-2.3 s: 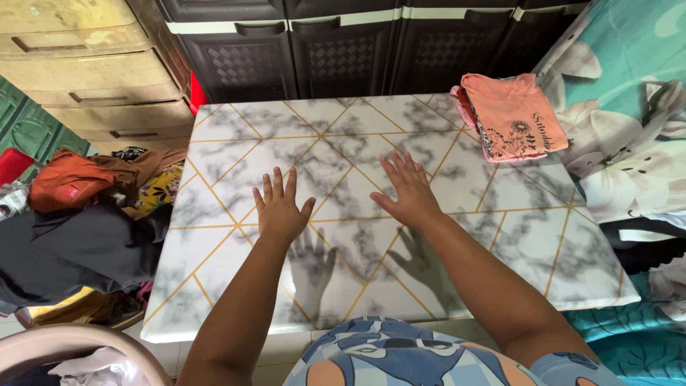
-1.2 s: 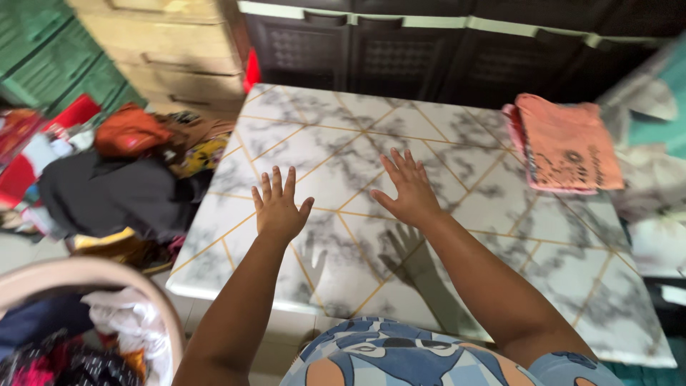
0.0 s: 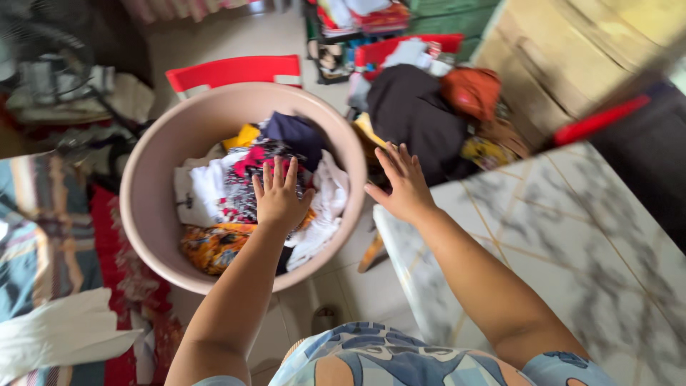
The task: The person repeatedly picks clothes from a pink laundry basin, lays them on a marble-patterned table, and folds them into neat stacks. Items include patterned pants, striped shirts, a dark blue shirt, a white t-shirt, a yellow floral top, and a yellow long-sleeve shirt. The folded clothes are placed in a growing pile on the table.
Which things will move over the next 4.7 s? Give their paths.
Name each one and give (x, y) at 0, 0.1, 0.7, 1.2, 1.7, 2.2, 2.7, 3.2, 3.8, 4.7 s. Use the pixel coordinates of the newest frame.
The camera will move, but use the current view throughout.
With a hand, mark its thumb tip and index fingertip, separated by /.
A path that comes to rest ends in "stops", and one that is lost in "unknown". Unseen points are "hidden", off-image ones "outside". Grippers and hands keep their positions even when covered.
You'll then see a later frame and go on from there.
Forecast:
black and red floral patterned pants: (255, 180) (255, 180) (282, 209) (313, 215) (479, 241) (543, 313) (511, 296) (518, 312) (502, 303) (468, 312)
left hand: (312, 193)/(292, 159) (285, 184)/(262, 152) (264, 206)/(250, 191) (357, 185)/(356, 169) (452, 249)/(458, 223) (577, 288)/(584, 275) (537, 341)/(549, 303) (506, 238)/(504, 233) (501, 282)/(519, 253) (531, 331)/(527, 303)
right hand: (368, 189)/(379, 150) (339, 177)/(346, 138) (291, 183)/(294, 149) (356, 193)/(358, 186) (582, 218)/(574, 211) outside outside outside outside outside

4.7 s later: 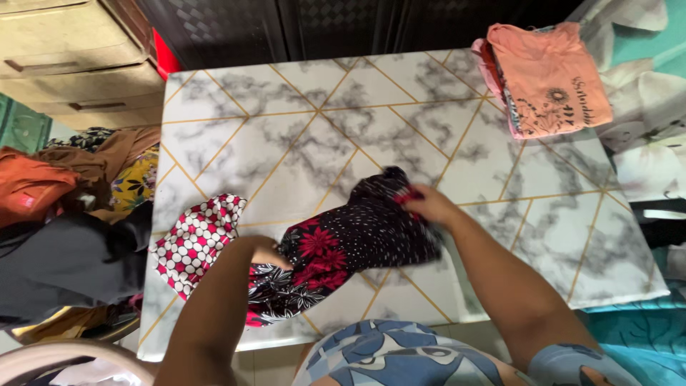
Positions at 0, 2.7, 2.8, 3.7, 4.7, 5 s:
black and red floral patterned pants: (311, 249) (325, 83) (327, 86) (348, 112) (370, 150) (363, 173)
right hand: (403, 208)/(402, 193) outside unknown

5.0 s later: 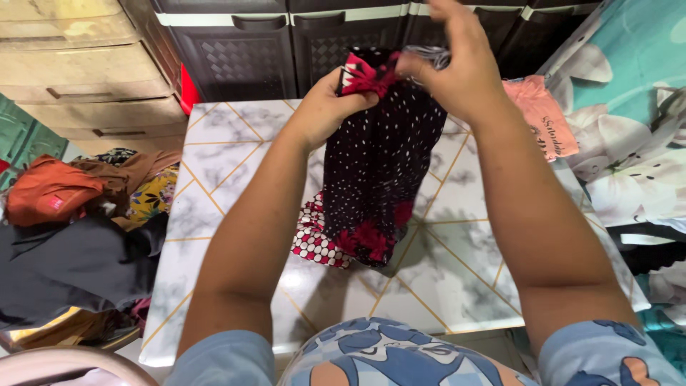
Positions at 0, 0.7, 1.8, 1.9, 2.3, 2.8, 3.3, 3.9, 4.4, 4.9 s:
black and red floral patterned pants: (373, 166) (452, 157) (342, 235) (343, 236) (365, 216) (371, 225) (369, 222) (349, 237) (352, 242) (347, 247)
left hand: (374, 101)/(376, 80) (351, 209)/(360, 202) (253, 257)/(195, 263) (252, 258)/(198, 258) (241, 214)/(209, 198) (255, 261)/(227, 254) (228, 219)/(226, 210) (224, 269)/(212, 260) (226, 256)/(196, 241) (263, 220)/(264, 186)
right hand: (405, 70)/(431, 15) (608, 10)/(613, 1) (456, 224)/(486, 205) (456, 224)/(480, 206) (498, 200)/(522, 185) (494, 229)/(534, 220) (503, 221)/(507, 218) (480, 230)/(517, 226) (501, 229)/(525, 223) (379, 214)/(379, 197)

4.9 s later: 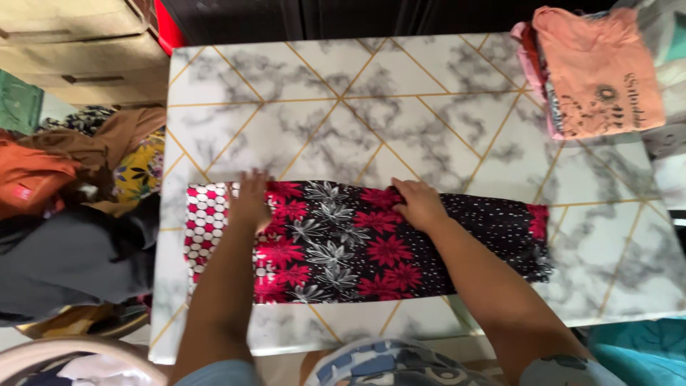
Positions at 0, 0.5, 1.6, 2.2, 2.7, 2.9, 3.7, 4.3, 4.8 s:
black and red floral patterned pants: (362, 242) (371, 238) (394, 266) (437, 256) (398, 262) (369, 253) (386, 241) (480, 241) (622, 254)
left hand: (263, 211)/(260, 170) (220, 212)/(224, 203) (256, 245)/(254, 237) (385, 241)/(385, 239) (307, 248)/(319, 251) (291, 240)/(310, 253) (330, 237)/(321, 230) (453, 255)/(430, 220) (559, 263)/(540, 217)
right hand: (399, 203)/(400, 182) (408, 201)/(409, 189) (431, 237)/(431, 221) (527, 251)/(566, 248) (459, 220)/(466, 212) (356, 261)/(360, 226) (424, 243)/(437, 224) (471, 285)/(481, 259) (596, 291)/(616, 269)

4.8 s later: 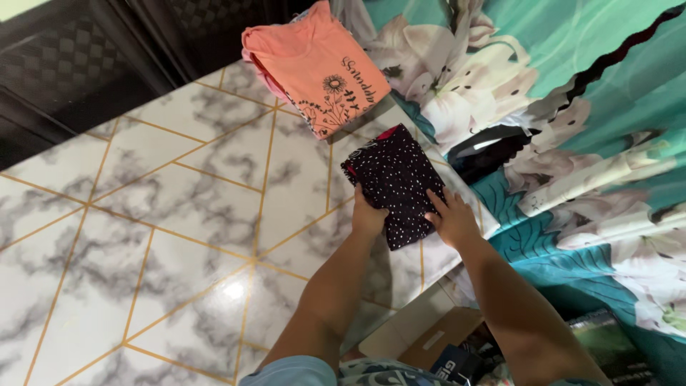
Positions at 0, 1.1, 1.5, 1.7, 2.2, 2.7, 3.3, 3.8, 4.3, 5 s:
black and red floral patterned pants: (397, 184) hidden hidden hidden hidden hidden (396, 161) stops
gray, navy and red striped shirt: outside outside outside outside outside outside (204, 264) (221, 269) (251, 258) (241, 264)
left hand: (385, 212)/(355, 184) outside outside outside outside outside (97, 363)/(110, 355) (196, 363)/(199, 366) (221, 333)/(216, 330) (170, 296)/(147, 303)
right hand: (425, 215)/(428, 190) outside outside outside outside outside (179, 296)/(189, 272) (246, 312)/(250, 296) (290, 249)/(292, 235) (252, 332)/(245, 319)

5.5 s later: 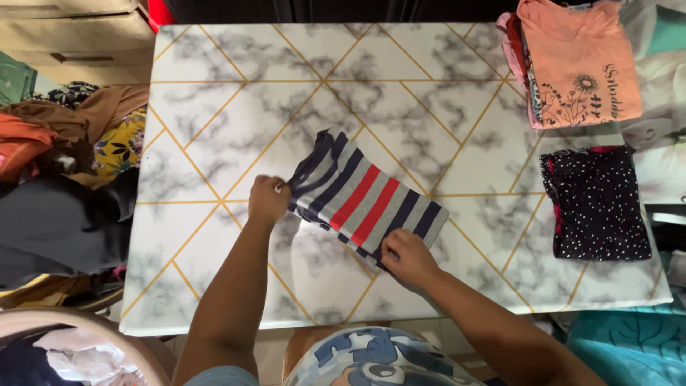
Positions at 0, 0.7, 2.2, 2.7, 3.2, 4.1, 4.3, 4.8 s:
gray, navy and red striped shirt: (364, 202) (368, 203) (487, 78) (492, 76) (492, 76) hidden hidden hidden
dark blue shirt: (21, 359) (21, 359) (21, 359) (21, 359) (21, 359) (79, 355) (85, 350) (130, 272)
left hand: (287, 187)/(284, 184) (334, 195)/(309, 171) (497, 112)/(489, 84) (480, 138)/(473, 112) (342, 212)/(321, 190) outside outside (39, 364)/(27, 361)
right hand: (384, 258)/(386, 254) (406, 236)/(403, 215) (509, 166)/(516, 154) (507, 168)/(515, 156) (374, 204)/(369, 188) outside outside (99, 338)/(86, 315)

